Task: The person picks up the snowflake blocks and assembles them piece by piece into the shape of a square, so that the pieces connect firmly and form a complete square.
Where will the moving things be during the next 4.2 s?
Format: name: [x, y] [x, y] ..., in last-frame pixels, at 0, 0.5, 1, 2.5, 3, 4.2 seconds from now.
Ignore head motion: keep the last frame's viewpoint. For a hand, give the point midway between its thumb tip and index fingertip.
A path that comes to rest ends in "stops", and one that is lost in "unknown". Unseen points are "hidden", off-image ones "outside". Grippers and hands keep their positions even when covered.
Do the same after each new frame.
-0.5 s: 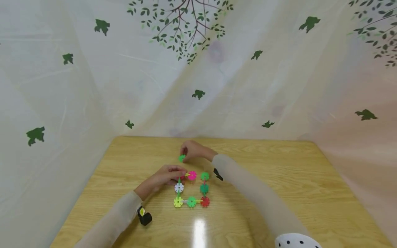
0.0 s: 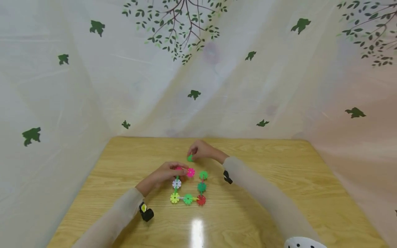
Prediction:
green snowflake block: [190, 158] [196, 161] [198, 165] [202, 164] stops
square frame of colorful snowflake blocks: [189, 186] [189, 184] [192, 181] [197, 180] stops
left hand: [188, 170] [189, 169] [189, 167] [193, 164] [193, 163] [197, 162]
right hand: [190, 158] [197, 159] [200, 165] [203, 164] [203, 164] [211, 164]

